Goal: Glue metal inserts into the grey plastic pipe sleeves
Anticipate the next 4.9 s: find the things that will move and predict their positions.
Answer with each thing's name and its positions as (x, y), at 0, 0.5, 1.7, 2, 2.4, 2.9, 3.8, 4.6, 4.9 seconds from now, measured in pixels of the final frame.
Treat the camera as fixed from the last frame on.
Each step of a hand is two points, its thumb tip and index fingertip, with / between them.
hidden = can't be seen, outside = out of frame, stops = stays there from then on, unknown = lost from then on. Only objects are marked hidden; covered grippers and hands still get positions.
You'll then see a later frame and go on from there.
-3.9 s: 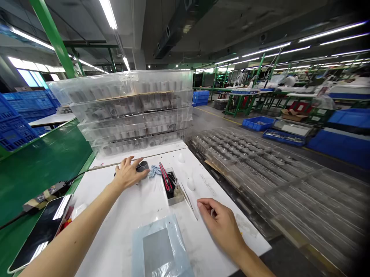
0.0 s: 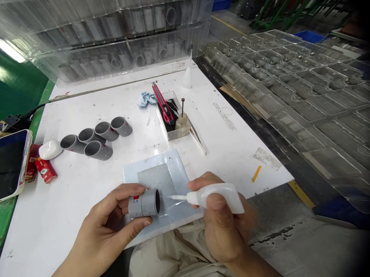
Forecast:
white glue squeeze bottle: (217, 198) (211, 198) (216, 194) (213, 192) (213, 193) (212, 192) (219, 192) (204, 187) (203, 186)
left hand: (146, 211)/(143, 191) (145, 214)/(143, 196) (144, 214)/(144, 192) (141, 214)/(145, 194) (143, 215)/(147, 194) (142, 215)/(146, 195) (140, 215)/(139, 213) (140, 209)/(141, 202) (141, 210)/(142, 201)
right hand: (209, 197)/(192, 190) (199, 198)/(186, 190) (210, 195)/(191, 193) (210, 191)/(189, 188) (206, 193)/(190, 190) (206, 192)/(190, 189) (216, 187)/(195, 194) (196, 182)/(181, 194) (194, 179)/(180, 191)

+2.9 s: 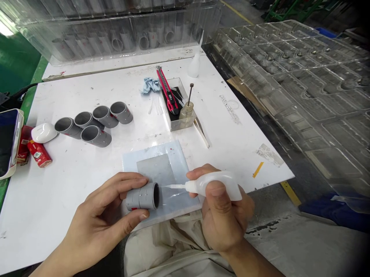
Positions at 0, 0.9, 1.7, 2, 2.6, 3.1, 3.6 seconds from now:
grey plastic pipe sleeve: (142, 197) (141, 193) (141, 193) (141, 194) (141, 194) (141, 193) (139, 189)
white glue squeeze bottle: (216, 185) (224, 185) (208, 179) (207, 179) (208, 175) (220, 176) (218, 176)
left hand: (141, 204)/(146, 184) (139, 203)/(138, 202) (139, 198)/(140, 191) (140, 199)/(141, 191) (139, 200)/(142, 190) (138, 198)/(142, 184) (139, 194)/(135, 177)
right hand: (209, 184)/(193, 180) (223, 179)/(198, 185) (201, 173)/(183, 185) (199, 170)/(182, 182) (201, 169)/(184, 178) (221, 165)/(196, 174) (220, 168)/(195, 178)

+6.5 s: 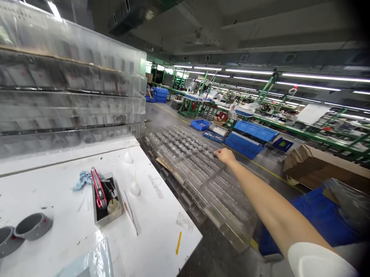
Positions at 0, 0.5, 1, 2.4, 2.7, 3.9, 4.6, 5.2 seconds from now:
round metal insert: hidden hidden (142, 257) outside outside outside outside outside
right hand: (213, 150)/(217, 148) (211, 148)/(215, 147) (146, 261)/(145, 250) outside outside outside (136, 206)/(136, 204) (107, 194)/(111, 192)

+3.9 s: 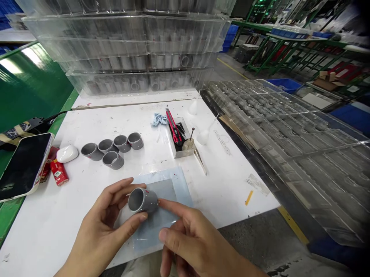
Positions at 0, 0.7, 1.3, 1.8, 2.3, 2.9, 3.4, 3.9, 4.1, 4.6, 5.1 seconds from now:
grey plastic pipe sleeve: (143, 201) (142, 200) (144, 201) (145, 201) (141, 202) (143, 203) (149, 221) (148, 222) (148, 221) (148, 218) (148, 216)
round metal insert: (155, 202) (143, 202) (145, 203) (145, 202) (143, 204) (144, 204) hidden hidden hidden hidden hidden
thin metal applicator rod: (191, 135) (191, 135) (192, 138) (173, 185) (147, 192) (199, 168) (186, 139) (199, 198) (162, 216) (157, 206) (200, 204)
left hand: (141, 207)/(130, 182) (143, 205)/(140, 189) (144, 210)/(145, 190) (144, 209)/(145, 187) (138, 212)/(143, 188) (138, 214)/(144, 190) (139, 227)/(155, 205) (141, 227)/(155, 203) (142, 226)/(155, 203) (143, 225)/(156, 201) (143, 223)/(155, 198)
right hand: (155, 231)/(153, 202) (206, 153)/(204, 153) (192, 132)/(191, 132) (176, 180)/(170, 172) (148, 192)/(137, 190) (214, 160)/(202, 157) (189, 136)/(188, 137) (205, 197)/(199, 189) (170, 210)/(156, 210) (162, 204)/(152, 206) (218, 189)/(208, 184)

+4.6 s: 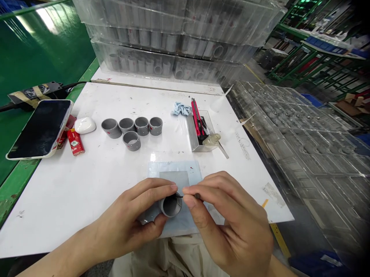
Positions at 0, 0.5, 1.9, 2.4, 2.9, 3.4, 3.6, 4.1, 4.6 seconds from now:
grey plastic pipe sleeve: (132, 141) (132, 141) (132, 141) (132, 141) (140, 157) (155, 196) (156, 199) (158, 205) (158, 206)
white glue squeeze bottle: (232, 132) (232, 132) (257, 149) (244, 158) (250, 180) (259, 217) (254, 229) (236, 220) (235, 221)
thin metal applicator rod: (185, 196) (254, 204) (226, 132) stops
right hand: (192, 195)/(184, 195) (279, 193)/(284, 185) (251, 151)/(254, 154) (239, 162)/(245, 165) unknown

